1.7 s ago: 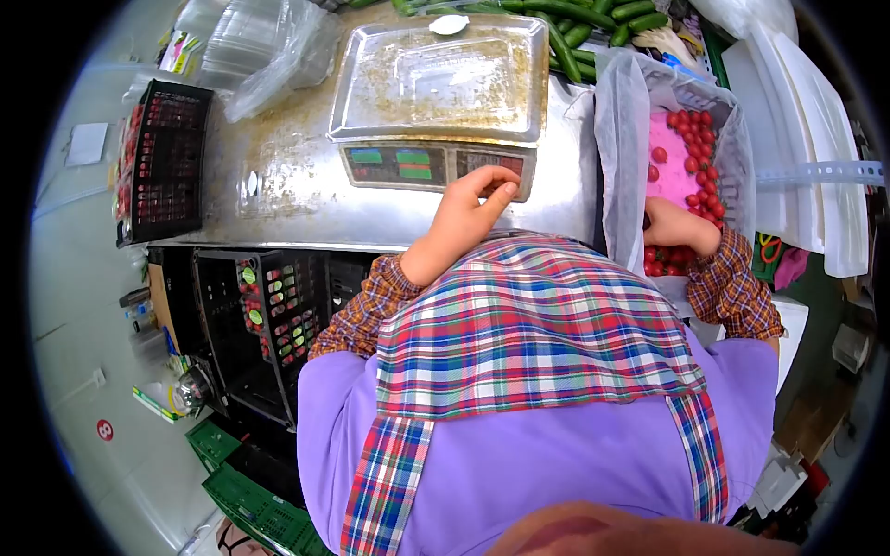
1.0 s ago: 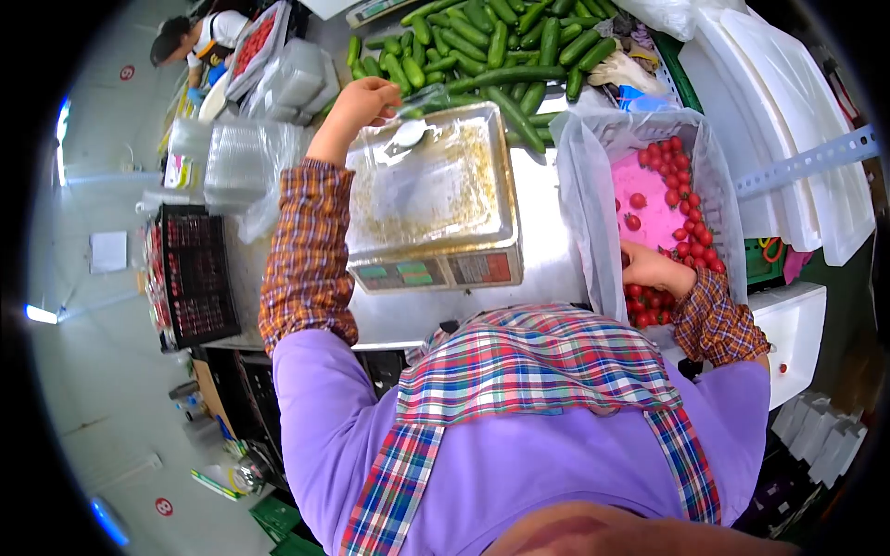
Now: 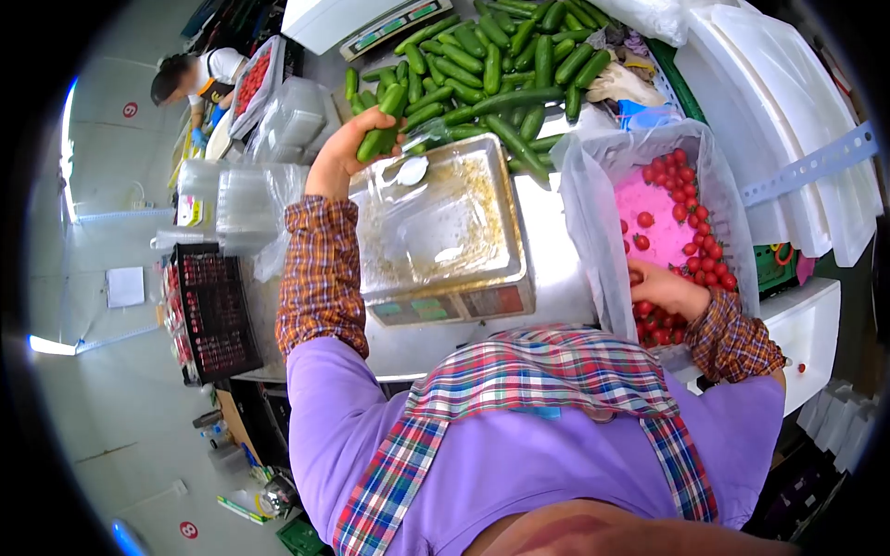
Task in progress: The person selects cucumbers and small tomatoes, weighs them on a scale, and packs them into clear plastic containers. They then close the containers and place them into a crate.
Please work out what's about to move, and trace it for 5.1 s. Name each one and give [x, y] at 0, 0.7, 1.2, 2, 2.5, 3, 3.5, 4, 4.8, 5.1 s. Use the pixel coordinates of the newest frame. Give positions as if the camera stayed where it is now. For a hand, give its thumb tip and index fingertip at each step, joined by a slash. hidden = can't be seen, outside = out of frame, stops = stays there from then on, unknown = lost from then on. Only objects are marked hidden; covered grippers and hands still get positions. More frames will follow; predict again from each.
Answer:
pair of small green cucumbers: [382, 122] [462, 232] [454, 239] [450, 218] stops
handful of cherry tomatoes: [636, 277] [675, 231] [569, 178] [506, 165] [444, 200] [447, 225] stops
left hand: [388, 118]/[402, 110] [460, 257]/[454, 223] [390, 233]/[380, 221] [452, 238]/[434, 202] [413, 253]/[398, 240] [406, 248]/[396, 236] [414, 226]/[407, 217] [426, 212]/[427, 204] [508, 331]/[495, 340] [488, 367]/[494, 363]
right hand: [618, 297]/[608, 273] [683, 220]/[658, 219] [554, 168]/[529, 166] [497, 152]/[480, 165] [415, 208]/[410, 179] [500, 158]/[476, 144] [649, 224]/[647, 208] [634, 225]/[628, 196] [618, 269]/[605, 239] [610, 264]/[602, 244]

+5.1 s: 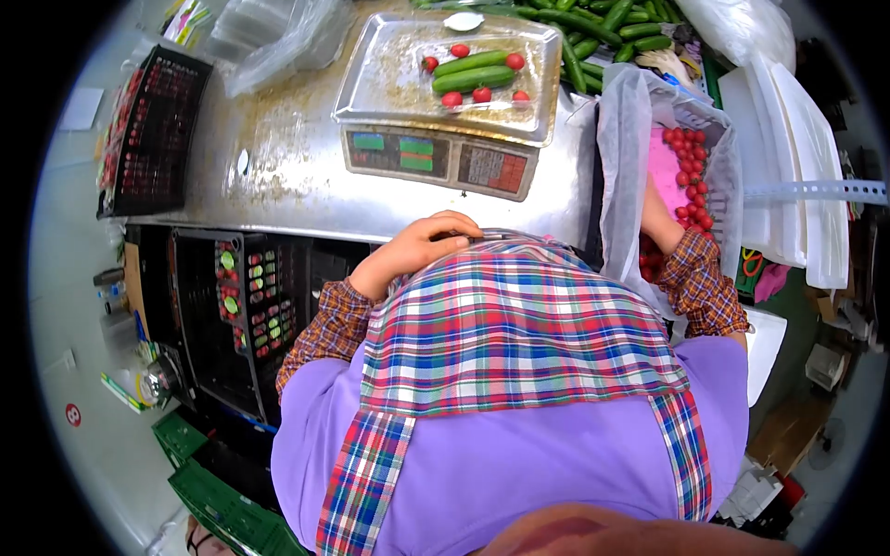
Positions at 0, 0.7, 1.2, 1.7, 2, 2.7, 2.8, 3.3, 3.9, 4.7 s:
handful of cherry tomatoes: hidden hidden [655, 177] [577, 70] [496, 67] hidden hidden hidden hidden hidden
left hand: [468, 238]/[473, 239] [442, 233]/[441, 240] [445, 226]/[447, 234] [448, 226]/[450, 232] [376, 238]/[403, 219] [480, 475]/[511, 485] [470, 471]/[498, 480] [453, 468]/[473, 471] [442, 451]/[452, 444] [440, 252]/[468, 243]
right hand: [615, 195]/[612, 174] [616, 196]/[615, 176] [640, 179]/[636, 165] [556, 64]/[541, 43] [498, 43]/[491, 28] [534, 46]/[523, 27] [605, 58]/[592, 38] [652, 181]/[652, 167] [635, 228]/[632, 214] [657, 190]/[653, 182]

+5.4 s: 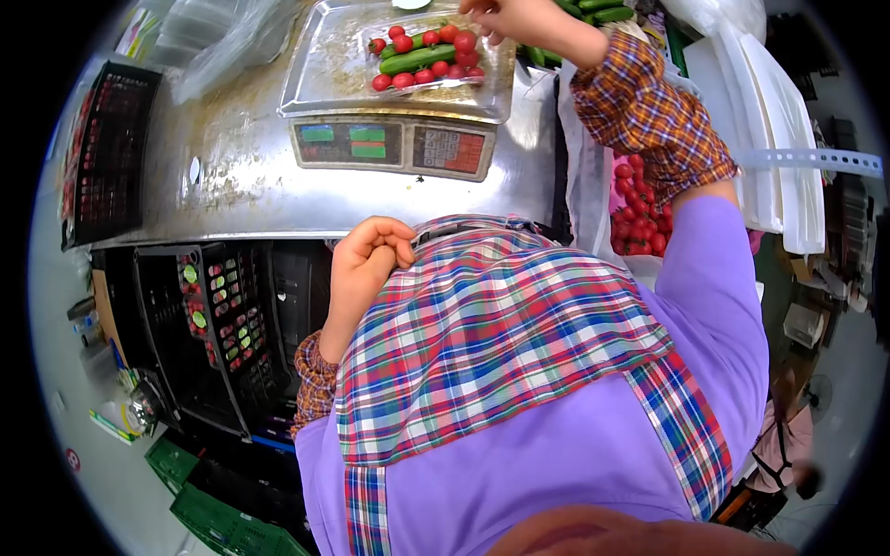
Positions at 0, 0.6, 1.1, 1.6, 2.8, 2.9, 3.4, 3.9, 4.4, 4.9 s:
handful of cherry tomatoes: hidden hidden hidden hidden [563, 62] [500, 46] [463, 14] [472, 0] [429, 31] [429, 31]
left hand: [392, 245]/[410, 232] [408, 234]/[426, 221] [407, 226]/[425, 213] [402, 228]/[419, 214] [413, 217]/[429, 206] [410, 221]/[425, 208] [400, 230]/[413, 219] [400, 229]/[412, 214] [396, 223]/[408, 214] [399, 221]/[412, 213]
right hand: [475, 16]/[464, 13] [617, 142]/[619, 128] [631, 102]/[626, 98] [610, 165]/[613, 157] [573, 43]/[549, 31] [498, 29]/[481, 21] outside/[399, 13] outside outside [576, 23]/[562, 17]

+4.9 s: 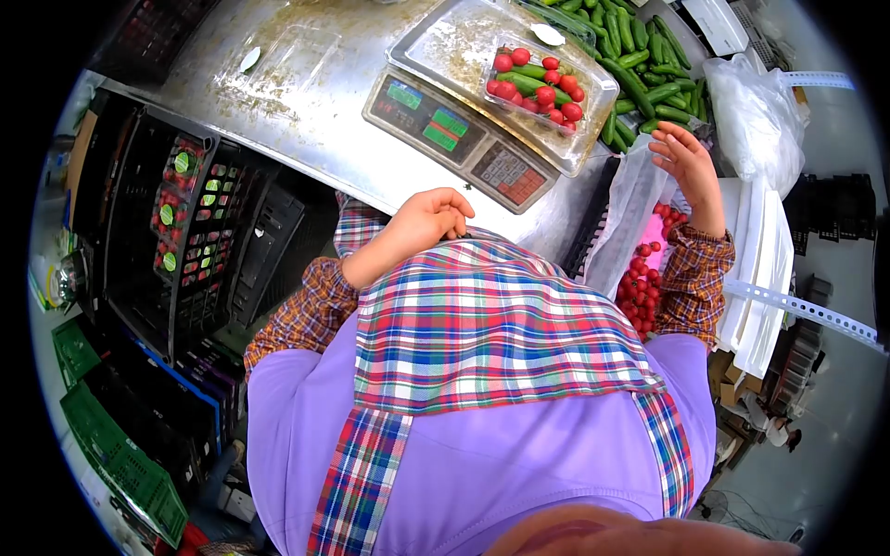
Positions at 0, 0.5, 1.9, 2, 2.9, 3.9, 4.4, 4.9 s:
single red cherry tomato: hidden hidden hidden hidden hidden [522, 57] [518, 53] [649, 70]
left hand: [454, 217]/[470, 216] [454, 215]/[469, 214] [449, 219]/[463, 214] [448, 220]/[462, 215] [449, 217]/[464, 214] [446, 220]/[461, 219] [439, 221]/[454, 217] [435, 224]/[450, 221]
right hand: [669, 136]/[659, 124] [620, 110]/[613, 105] [627, 61]/[619, 65] [642, 64]/[633, 67] [590, 80]/[592, 76] [624, 68]/[626, 61] [518, 56]/[514, 41] [663, 60]/[645, 56]

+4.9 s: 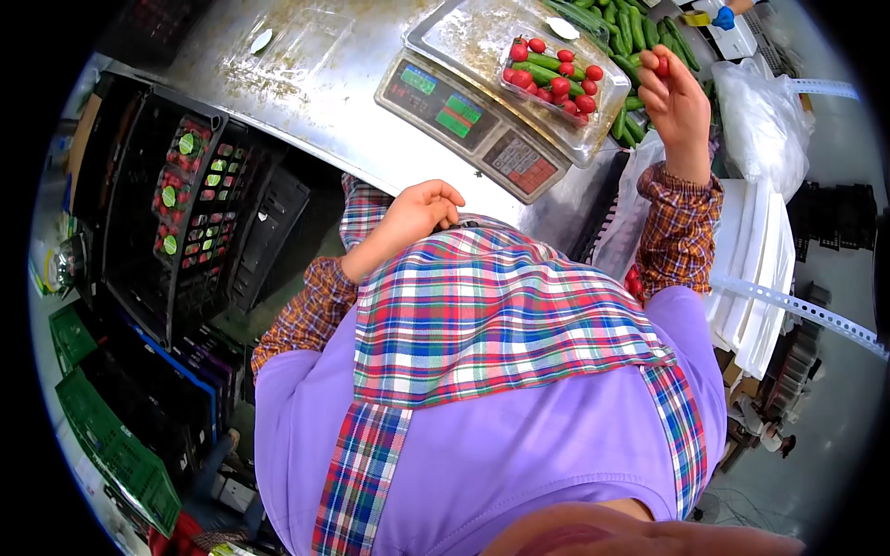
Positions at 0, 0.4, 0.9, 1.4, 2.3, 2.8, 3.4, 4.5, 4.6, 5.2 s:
clear plastic clamshell container with label: [552, 76] [552, 76] [552, 76] [552, 76] [553, 81] [554, 81] [555, 84] [478, 208] [464, 199] [212, 162]
pair of small green cucumbers: [544, 72] [544, 72] [544, 72] [544, 72] [548, 77] [550, 79] [550, 83] [475, 199] [458, 189] [226, 144]
single red cherry tomato: [661, 65] [673, 98] hidden hidden hidden hidden hidden hidden hidden hidden
left hand: [446, 206]/[461, 204] [448, 204]/[461, 202] [451, 203]/[464, 201] [431, 114]/[442, 107] [505, 68]/[512, 47] [503, 76]/[502, 57] [503, 80]/[499, 71] [426, 220]/[443, 200] [415, 216]/[434, 196] [187, 200]/[196, 173]
right hand: [674, 56]/[658, 51] [683, 76]/[663, 87] [617, 79]/[604, 62] [716, 194]/[708, 178] [659, 156]/[648, 140] [591, 132]/[589, 131] [586, 137]/[595, 134] [546, 280]/[543, 269] [560, 268]/[553, 254] [629, 255]/[635, 245]

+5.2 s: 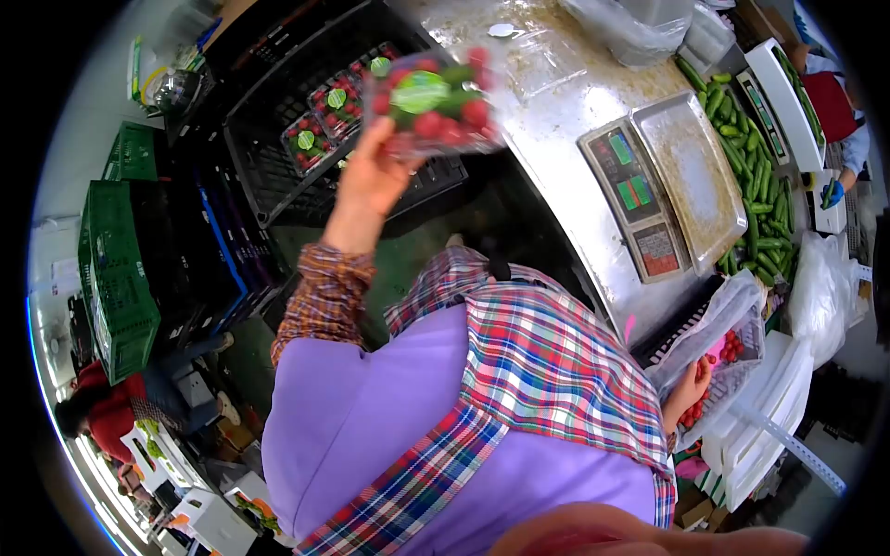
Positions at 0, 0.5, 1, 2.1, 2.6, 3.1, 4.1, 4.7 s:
clear plastic clamshell container with label: [431, 101] [283, 148] [304, 139] [298, 124] hidden hidden hidden hidden
clear plastic clamshell container with label: [531, 56] [531, 56] [531, 56] [521, 48] [696, 56] [710, 174] stops
left hand: [386, 117]/[400, 100] [269, 133]/[260, 133] [291, 129]/[278, 116] [557, 94]/[548, 80] [685, 101]/[691, 102] [737, 167]/[735, 157] [715, 98]/[713, 69] [730, 83]/[720, 75]
right hand: [694, 363]/[701, 357] [696, 364]/[697, 360] [699, 367]/[698, 366] [697, 372]/[695, 371] [704, 389]/[703, 386] [703, 392]/[705, 389] [696, 399]/[697, 397] [694, 399]/[696, 398]

